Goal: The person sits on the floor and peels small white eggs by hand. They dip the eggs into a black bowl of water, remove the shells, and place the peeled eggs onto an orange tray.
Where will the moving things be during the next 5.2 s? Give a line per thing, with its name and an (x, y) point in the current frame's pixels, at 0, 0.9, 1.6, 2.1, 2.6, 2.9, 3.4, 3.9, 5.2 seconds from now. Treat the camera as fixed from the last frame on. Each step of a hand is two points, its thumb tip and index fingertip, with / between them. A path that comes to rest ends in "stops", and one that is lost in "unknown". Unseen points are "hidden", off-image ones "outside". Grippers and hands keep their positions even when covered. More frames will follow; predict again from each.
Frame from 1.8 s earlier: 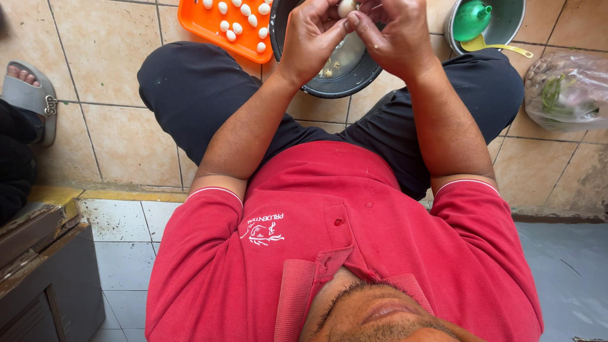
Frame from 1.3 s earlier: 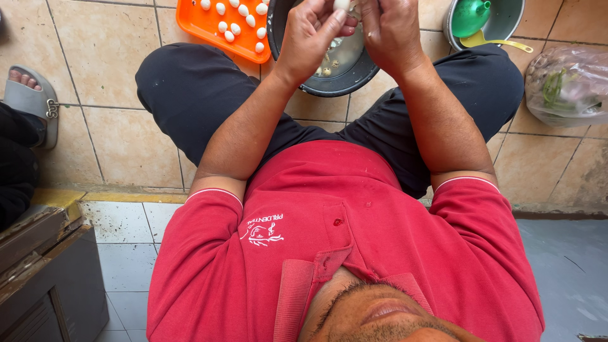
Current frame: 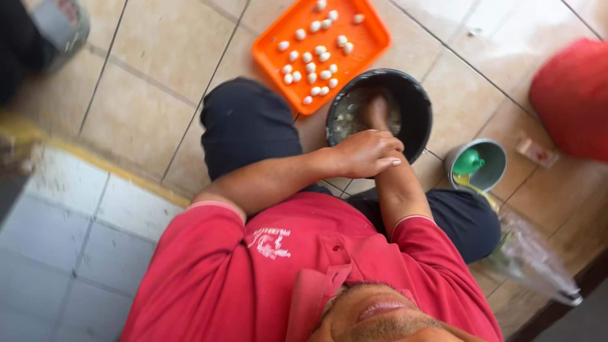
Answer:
left hand: (398, 163)/(400, 152) (423, 133)/(427, 120) (394, 59)/(405, 52) unknown
right hand: (357, 110)/(360, 106) (406, 135)/(414, 125) (428, 125)/(437, 119) (417, 128)/(426, 117) (370, 110)/(372, 101) (366, 89)/(364, 81) (367, 116)/(371, 106) (362, 118)/(368, 117) (366, 120)/(368, 108)

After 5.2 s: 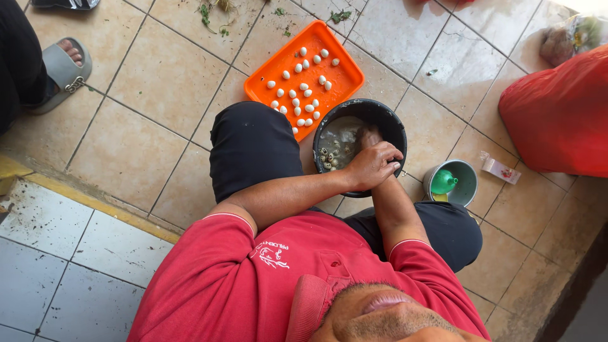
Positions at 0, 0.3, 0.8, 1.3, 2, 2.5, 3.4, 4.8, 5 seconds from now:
left hand: (397, 167)/(399, 159) (398, 161)/(400, 155) (404, 149)/(404, 141) (407, 148)/(408, 139) (403, 141)/(406, 131) (403, 145)/(407, 134) (367, 141)/(375, 130) (363, 121)/(367, 113) (365, 120)/(369, 113)
right hand: (349, 146)/(350, 136) (348, 148)/(348, 137) (348, 144)/(345, 133) (337, 158)/(332, 147) (340, 156)/(338, 140) (331, 157)/(330, 143) (312, 144)/(315, 130) (314, 146)/(314, 140) (312, 143)/(311, 134)

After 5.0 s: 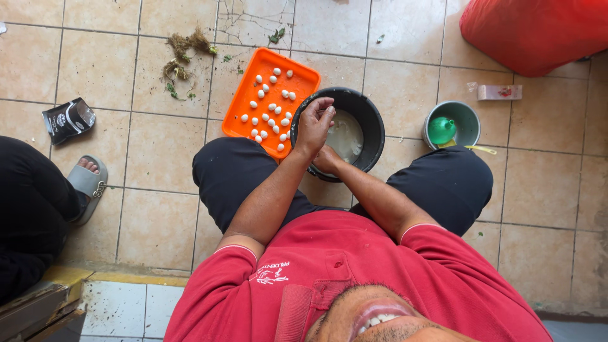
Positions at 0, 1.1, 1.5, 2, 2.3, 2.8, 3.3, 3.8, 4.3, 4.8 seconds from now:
small quail egg: hidden (360, 125) (363, 110) (347, 107) (346, 108) (345, 110) (346, 111) (360, 114) (354, 115) (348, 113)
left hand: (332, 108)/(333, 100) (309, 101)/(302, 108) (351, 112)/(354, 100) (343, 117)/(344, 101) (341, 115)/(342, 102) (345, 119)/(345, 104) (347, 121)/(345, 106) (365, 123)/(359, 112) (350, 119)/(353, 109) (342, 117)/(350, 114)
right hand: (299, 150)/(296, 143) (353, 129)/(357, 120) (359, 116)/(362, 106) (350, 112)/(348, 102) (351, 112)/(348, 106) (350, 114)/(351, 108) (355, 117)/(356, 113) (366, 117)/(367, 112) (363, 115)/(366, 113) (358, 118)/(356, 115)

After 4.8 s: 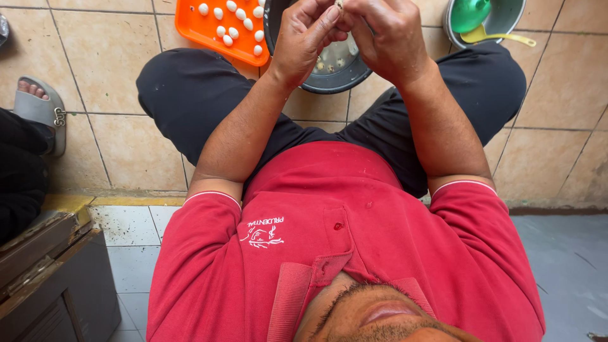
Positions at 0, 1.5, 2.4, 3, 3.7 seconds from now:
small quail egg: (339, 5) (344, 7) (338, 5) (338, 5) (347, 17)
left hand: (331, 10)/(343, 3) (344, 25)/(341, 6) (328, 12)/(334, 2) (324, 5)/outside (344, 19)/(347, 8)
right hand: (352, 14)/(349, 11) outside (348, 11)/(348, 6) outside (357, 10)/(356, 8)

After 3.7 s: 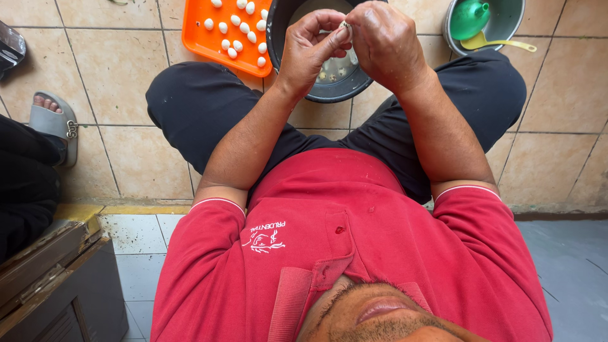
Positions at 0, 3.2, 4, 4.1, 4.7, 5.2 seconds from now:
small quail egg: (346, 29) (336, 14) (346, 25) (347, 21) (337, 24) (338, 19)
left hand: (343, 32)/(346, 21) (325, 22)/(333, 10) (343, 32)/(345, 17) (342, 30)/(348, 14) (326, 18)/(343, 18) (334, 25)/(346, 19)
right hand: (355, 23)/(354, 21) (373, 2)/(362, 12) (358, 13)/(357, 13) (358, 11)/(361, 13) (374, 6)/(364, 13) unknown

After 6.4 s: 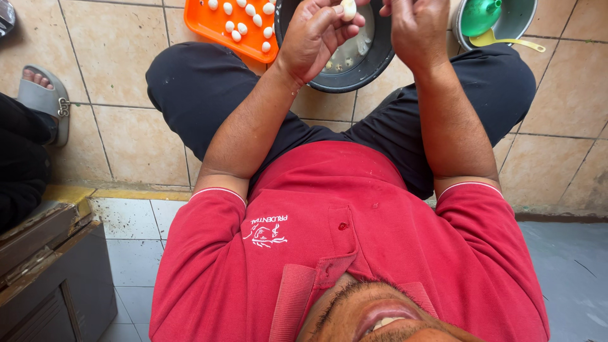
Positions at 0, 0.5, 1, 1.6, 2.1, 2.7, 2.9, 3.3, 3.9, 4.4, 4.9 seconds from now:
right hand: outside/(386, 1) (337, 7)/outside (354, 8)/outside (339, 28)/(337, 7) (345, 26)/outside (296, 63)/(289, 48) (302, 49)/(301, 35) (305, 61)/(301, 57) outside outside outside

